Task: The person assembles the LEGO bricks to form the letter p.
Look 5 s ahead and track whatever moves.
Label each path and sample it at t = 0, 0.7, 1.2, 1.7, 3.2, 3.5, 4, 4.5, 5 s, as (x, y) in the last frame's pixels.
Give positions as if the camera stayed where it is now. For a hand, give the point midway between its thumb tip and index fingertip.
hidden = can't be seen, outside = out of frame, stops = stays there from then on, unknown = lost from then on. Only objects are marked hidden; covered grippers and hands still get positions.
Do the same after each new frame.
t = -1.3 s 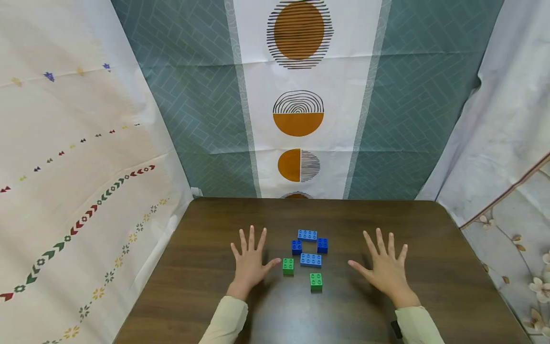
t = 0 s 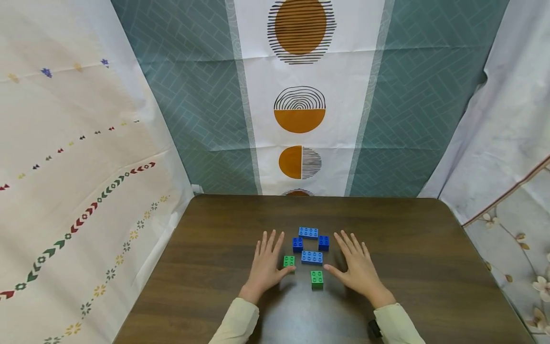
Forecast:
left hand: (287, 251) (286, 257) (287, 258) stops
right hand: (327, 251) (318, 261) (314, 267) (314, 272) (315, 276) (312, 274) stops

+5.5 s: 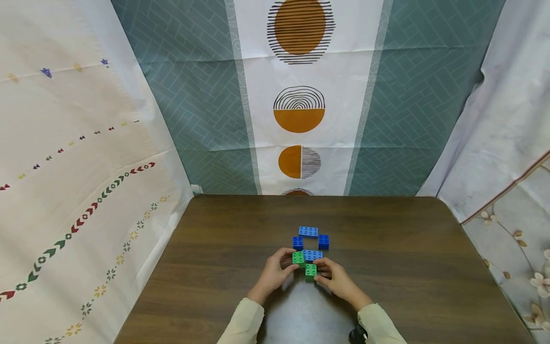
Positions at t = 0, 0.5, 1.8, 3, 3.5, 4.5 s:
green square brick: (298, 259) (304, 262) (309, 265) stops
left hand: (295, 260) (301, 264) (306, 266) stops

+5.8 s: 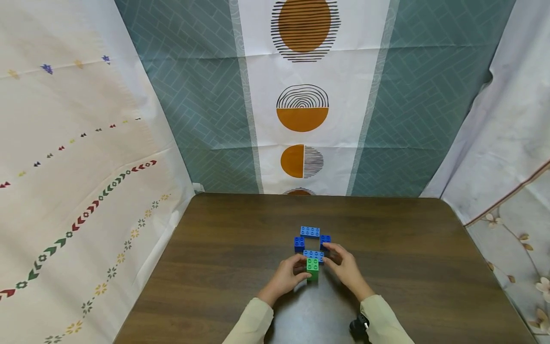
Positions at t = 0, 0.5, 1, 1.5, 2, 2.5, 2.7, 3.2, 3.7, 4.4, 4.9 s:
right hand: (321, 252) (319, 255) (317, 257) (317, 258) (315, 258) (315, 258) (317, 257) (319, 254) (322, 254) (323, 258) (318, 263)

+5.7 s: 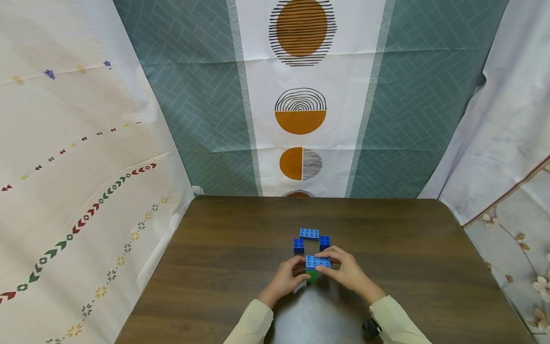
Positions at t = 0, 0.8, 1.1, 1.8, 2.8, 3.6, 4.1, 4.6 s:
right hand: (314, 264) (311, 264) (310, 264) (310, 264) (311, 265) (313, 243) (304, 236) (297, 241)

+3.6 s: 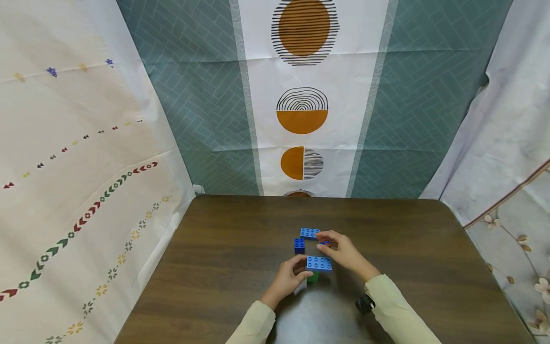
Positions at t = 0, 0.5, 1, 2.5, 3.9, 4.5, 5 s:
dark blue square brick: (299, 246) (299, 246) (299, 246) (299, 243) (307, 240) (313, 245) (315, 251)
right hand: (314, 242) (305, 236) (298, 241) (296, 241) (306, 237) (312, 242) (313, 249)

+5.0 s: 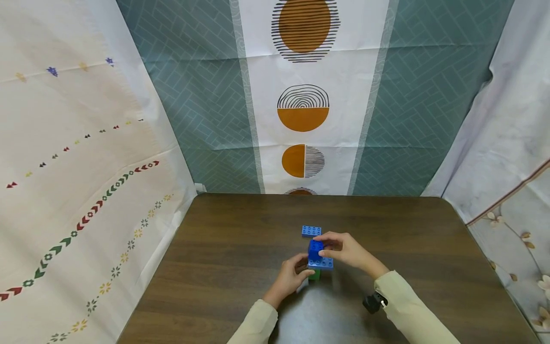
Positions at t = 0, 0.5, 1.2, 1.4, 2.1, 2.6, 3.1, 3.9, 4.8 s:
right hand: (315, 247) (316, 252) (316, 254) (316, 254) (315, 254) (315, 253) (314, 254) (324, 241) (326, 234)

